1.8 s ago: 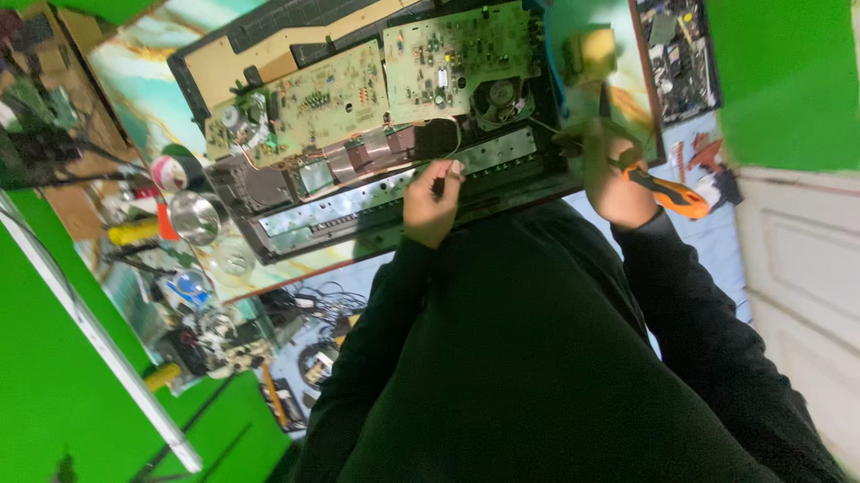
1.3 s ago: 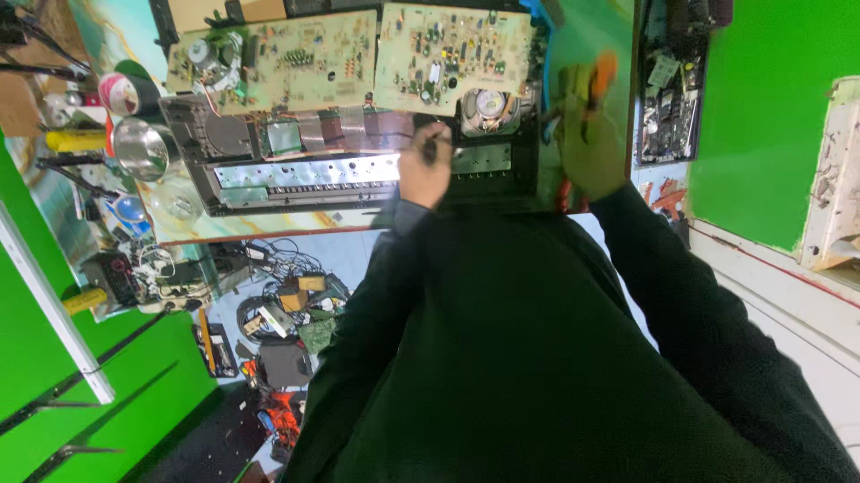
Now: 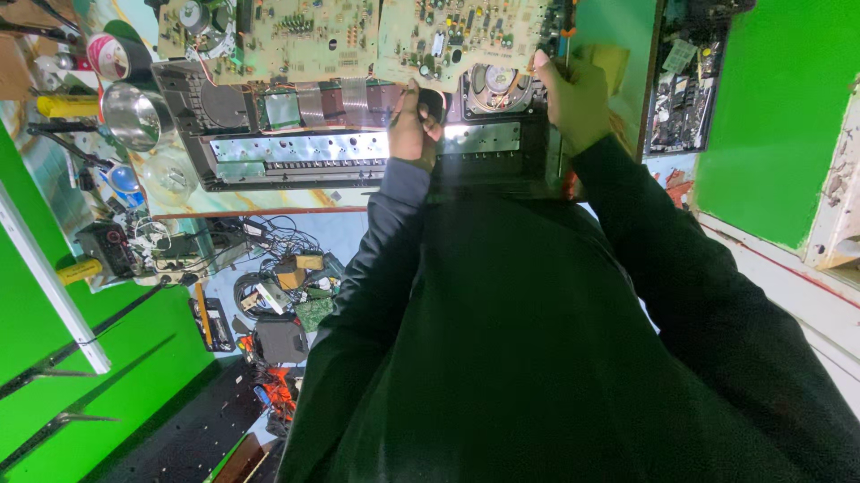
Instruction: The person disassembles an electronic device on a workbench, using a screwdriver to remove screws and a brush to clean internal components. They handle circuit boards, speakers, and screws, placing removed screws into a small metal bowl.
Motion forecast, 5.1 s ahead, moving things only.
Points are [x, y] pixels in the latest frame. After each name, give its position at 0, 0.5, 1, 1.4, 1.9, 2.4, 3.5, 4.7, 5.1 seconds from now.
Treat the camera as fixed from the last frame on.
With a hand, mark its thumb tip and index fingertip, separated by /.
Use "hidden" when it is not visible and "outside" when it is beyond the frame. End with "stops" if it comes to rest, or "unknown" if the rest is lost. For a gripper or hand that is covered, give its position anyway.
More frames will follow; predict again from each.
orange and black screwdriver: [568, 30] [571, 32] [571, 28] [516, 36] outside outside [422, 46] [400, 79] [402, 192]
large circuit board: [273, 40] [273, 40] [273, 40] [273, 40] outside [257, 43] [213, 68] [210, 71] [247, 119]
smaller circuit board: [457, 35] [457, 36] [459, 29] [461, 27] [472, 10] [457, 50] [425, 71] [384, 55] [412, 125]
left hand: [411, 84]/[414, 94] [411, 83]/[417, 95] [413, 96]/[420, 111] [405, 83]/[401, 53] outside outside [351, 46]/outside [275, 72]/[271, 50] [308, 163]/[306, 154]
right hand: [541, 59]/[536, 77] [543, 56]/[539, 78] [548, 54]/[541, 75] [535, 59]/[537, 66] outside outside [461, 48]/[458, 22] [449, 87]/[437, 68] [455, 192]/[434, 166]

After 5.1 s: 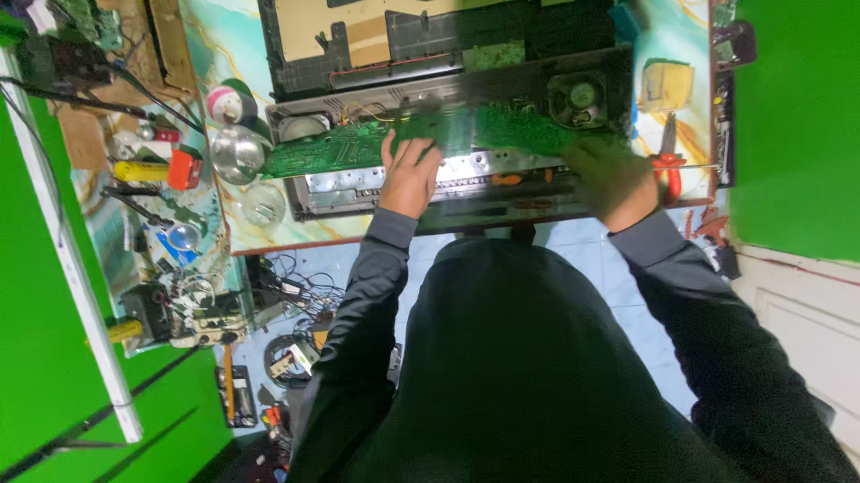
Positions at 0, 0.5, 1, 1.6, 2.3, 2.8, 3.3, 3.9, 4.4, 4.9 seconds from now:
orange and black screwdriver: [531, 177] [529, 235] [545, 211] [625, 214] [653, 218] [679, 134] [634, 117] [636, 120] [636, 116] [605, 85]
large circuit board: [352, 148] [385, 174] [380, 185] [375, 166] stops
smaller circuit board: [524, 131] [535, 169] [524, 172] [498, 154] stops
left hand: [438, 164]/[439, 155] [460, 215]/[462, 199] [473, 221]/[468, 199] [484, 196]/[480, 185] [524, 154]/[531, 128] [559, 120]/[560, 95] [565, 114]/[569, 81] [566, 111]/[571, 80] [567, 113]/[570, 80] [595, 84]/[587, 57]
right hand: [579, 173]/[566, 150] [556, 227]/[549, 212] [571, 214]/[566, 204] [564, 191]/[550, 190] [552, 163]/[545, 141] [602, 95]/[604, 87] [587, 89]/[587, 83] [585, 92]/[584, 85] [588, 90]/[584, 84] [579, 84]/[575, 84]

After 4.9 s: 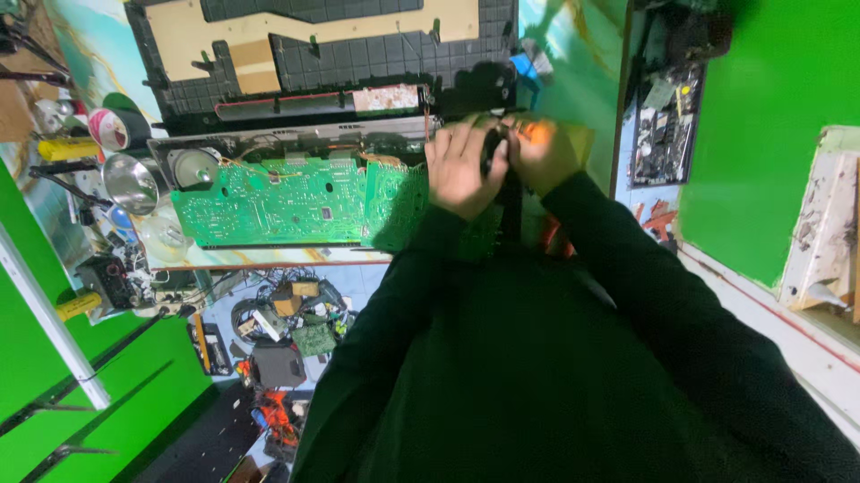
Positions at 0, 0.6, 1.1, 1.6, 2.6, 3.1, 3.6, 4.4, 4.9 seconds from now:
orange and black screwdriver: [533, 133] [526, 178] [515, 189] [520, 177] [499, 165] [509, 166] [493, 179] [507, 175] [524, 149]
left hand: [506, 152]/[495, 121] [516, 183]/[521, 161] [516, 191]/[517, 168] [515, 185]/[516, 167] [510, 174]/[506, 146] [508, 168]/[513, 148] [518, 167]/[511, 138] [512, 169]/[508, 143] [525, 161]/[517, 133]
right hand: [503, 132]/[501, 128] [550, 174]/[548, 145] [507, 204]/[515, 176] [508, 193]/[512, 160] [504, 176]/[506, 157] [498, 193]/[509, 157] [492, 207]/[493, 173] [509, 187]/[513, 172] [509, 157]/[508, 122]

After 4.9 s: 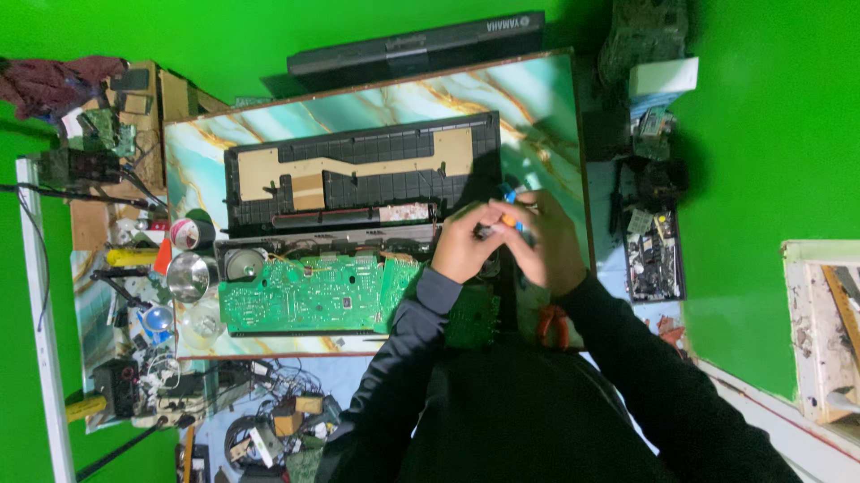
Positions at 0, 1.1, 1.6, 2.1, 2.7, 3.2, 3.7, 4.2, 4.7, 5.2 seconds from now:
orange and black screwdriver: [507, 220] [506, 216] [501, 216] [483, 242] [473, 229] [495, 209] [489, 217] [488, 205] [487, 197] [470, 208]
left hand: [507, 231]/[502, 209] [508, 223]/[504, 199] [501, 232]/[504, 210] [497, 240]/[494, 216] [488, 228]/[485, 215] [498, 224]/[496, 203] [493, 218]/[490, 200] [494, 218]/[491, 200] [493, 214]/[488, 188] [492, 211]/[492, 203]
right hand: [495, 224]/[495, 197] [497, 222]/[498, 193] [500, 220]/[502, 207] [499, 240]/[489, 222] [491, 234]/[475, 217] [489, 219]/[492, 186] [500, 220]/[477, 194] [488, 204]/[485, 191] [488, 203]/[499, 188] [465, 231]/[479, 199]

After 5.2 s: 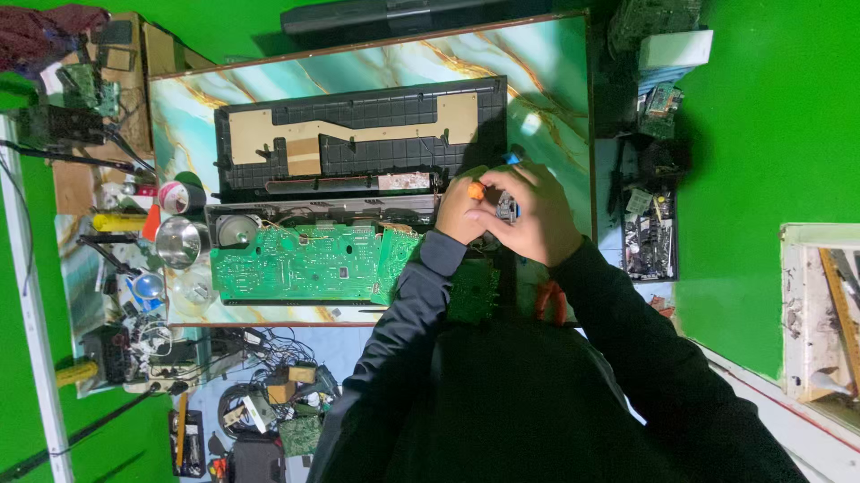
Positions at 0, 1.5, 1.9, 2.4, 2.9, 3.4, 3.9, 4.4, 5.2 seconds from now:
orange and black screwdriver: [477, 192] [559, 197] [575, 196] [600, 178] [611, 177] [553, 278] [472, 342] [352, 384] hidden
left hand: [498, 196]/[498, 188] [486, 226]/[480, 213] [494, 220]/[489, 204] [484, 220]/[485, 213] [463, 249]/[464, 240] [400, 282]/[411, 292] [341, 287]/[364, 290] [315, 308]/[340, 328] [330, 366]/[371, 384]
right hand: [472, 214]/[488, 182] [512, 203]/[511, 199] [512, 210]/[510, 206] [510, 205]/[510, 203] [505, 224]/[503, 221] [434, 272]/[433, 266] [386, 315]/[380, 321] [349, 351]/[346, 325] [333, 390]/[328, 383]

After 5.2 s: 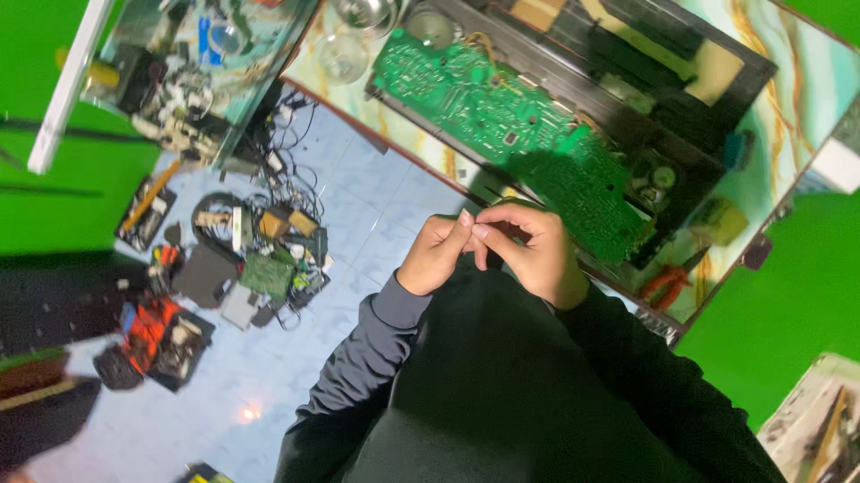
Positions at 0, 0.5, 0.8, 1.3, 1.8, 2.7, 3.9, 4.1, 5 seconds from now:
left hand: [468, 210]/[485, 251] [344, 208]/[357, 222] [238, 180]/[248, 190] [163, 99]/[174, 109] outside outside outside outside outside
right hand: [477, 231]/[472, 222] [342, 216]/[337, 209] [230, 180]/[228, 173] [145, 96]/[147, 87] outside outside outside outside outside

